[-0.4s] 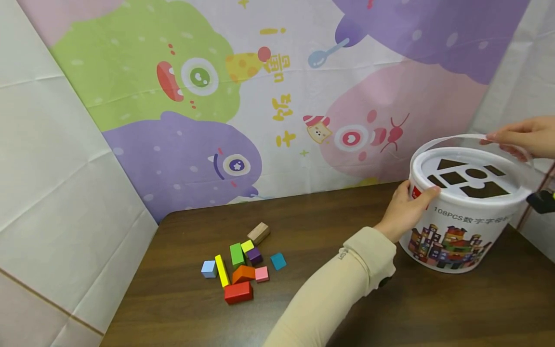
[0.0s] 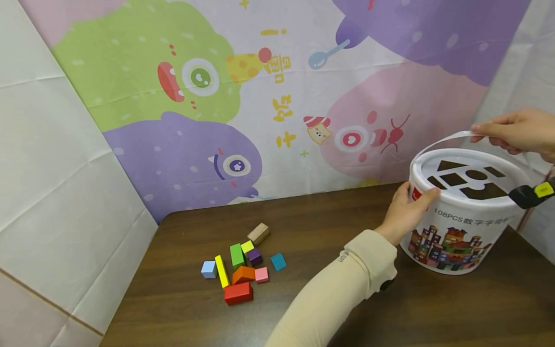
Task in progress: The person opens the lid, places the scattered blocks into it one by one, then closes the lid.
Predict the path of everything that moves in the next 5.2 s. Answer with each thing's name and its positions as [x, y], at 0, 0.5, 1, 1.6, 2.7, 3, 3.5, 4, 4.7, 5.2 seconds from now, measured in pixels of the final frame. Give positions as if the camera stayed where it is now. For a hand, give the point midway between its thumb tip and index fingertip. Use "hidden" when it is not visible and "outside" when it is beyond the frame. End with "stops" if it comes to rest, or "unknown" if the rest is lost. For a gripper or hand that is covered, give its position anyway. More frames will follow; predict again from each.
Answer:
white toy block bucket: [457, 222] [446, 216] [409, 223] [365, 249] [353, 255] stops
white shape-sorter lid: [469, 178] [457, 174] [417, 180] [368, 210] [355, 216] stops
left hand: [417, 186] [401, 185] [364, 184] [319, 213] [306, 222] [306, 222] [306, 222] [305, 221] [307, 224] [313, 229]
right hand: [458, 138] [440, 136] [402, 139] [352, 173] [353, 168] [352, 172] [348, 195] [353, 199] [364, 186] [346, 253]

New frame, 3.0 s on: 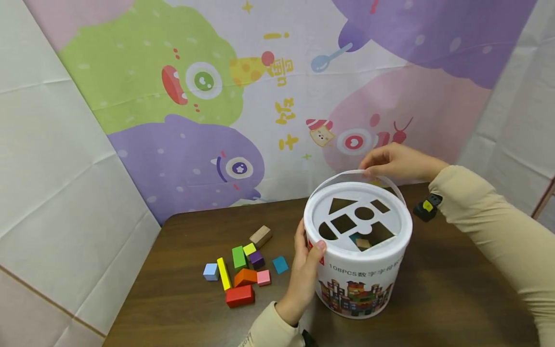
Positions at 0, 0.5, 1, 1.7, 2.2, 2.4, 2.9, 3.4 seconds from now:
left hand: [309, 224] [308, 224] [307, 224] [310, 227] [316, 231] stops
right hand: [355, 174] [351, 197] [355, 202] [367, 189] [348, 256] [348, 256] [347, 254] [346, 248]

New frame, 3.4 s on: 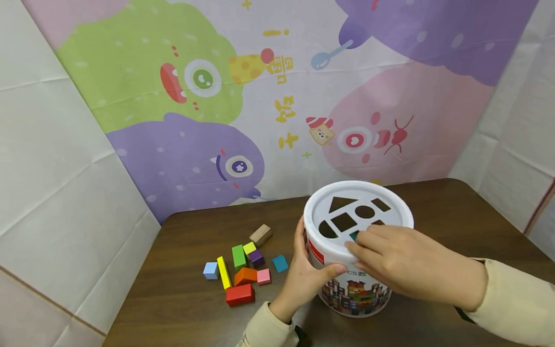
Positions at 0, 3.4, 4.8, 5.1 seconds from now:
white shape-sorter lid: [358, 218] [432, 234] stops
right hand: [346, 247] [444, 210] [380, 222] [379, 222]

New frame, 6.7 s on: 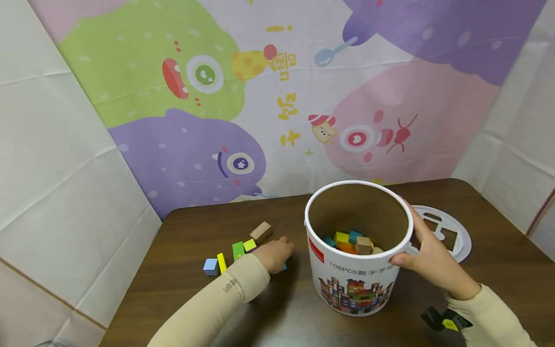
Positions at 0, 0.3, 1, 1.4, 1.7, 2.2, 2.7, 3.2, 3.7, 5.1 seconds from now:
teal block: [283, 265] [284, 263] [288, 218] [301, 189] [350, 215] [363, 224] hidden hidden hidden hidden
pink cube block: [263, 274] [263, 274] [263, 274] [263, 274] [263, 274] [263, 274] [263, 274] [263, 274] [263, 274] [266, 252]
left hand: [284, 255] [284, 253] [288, 216] [302, 193] [345, 215] [358, 223] [352, 213] [300, 195] [267, 257] [269, 247]

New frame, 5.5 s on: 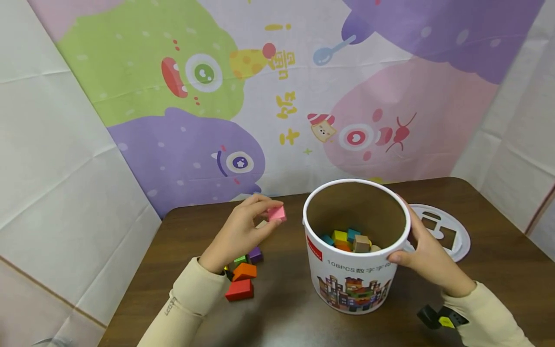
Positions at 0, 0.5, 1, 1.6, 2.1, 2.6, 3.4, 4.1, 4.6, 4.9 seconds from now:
pink cube block: [277, 214] [339, 206] [360, 216] [359, 250] stops
red rectangular block: [239, 290] [239, 290] [239, 290] [239, 290] [239, 290] [239, 290] [243, 288] [257, 249] [308, 202] [349, 201]
left hand: [280, 213] [340, 206] [358, 215] [360, 215] [320, 205] [261, 262] [244, 281] [261, 243] [309, 201] [348, 200]

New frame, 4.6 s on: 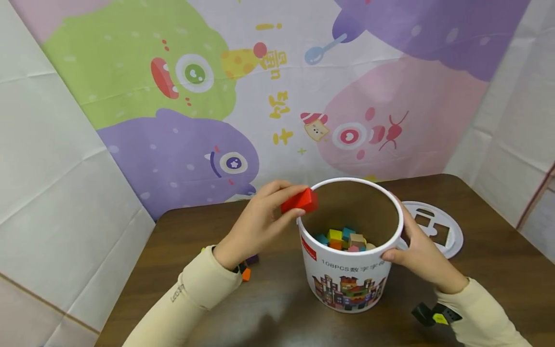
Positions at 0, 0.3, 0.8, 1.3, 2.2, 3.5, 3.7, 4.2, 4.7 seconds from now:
red rectangular block: [299, 202] [340, 201] [359, 217] [343, 239] stops
orange triangular block: [245, 275] [245, 275] [245, 275] [245, 275] [245, 275] [240, 273] [242, 271] [248, 241] [294, 204]
left hand: [302, 201] [341, 199] [358, 217] [357, 219] [285, 206] [240, 268] [240, 267] [248, 241] [292, 206]

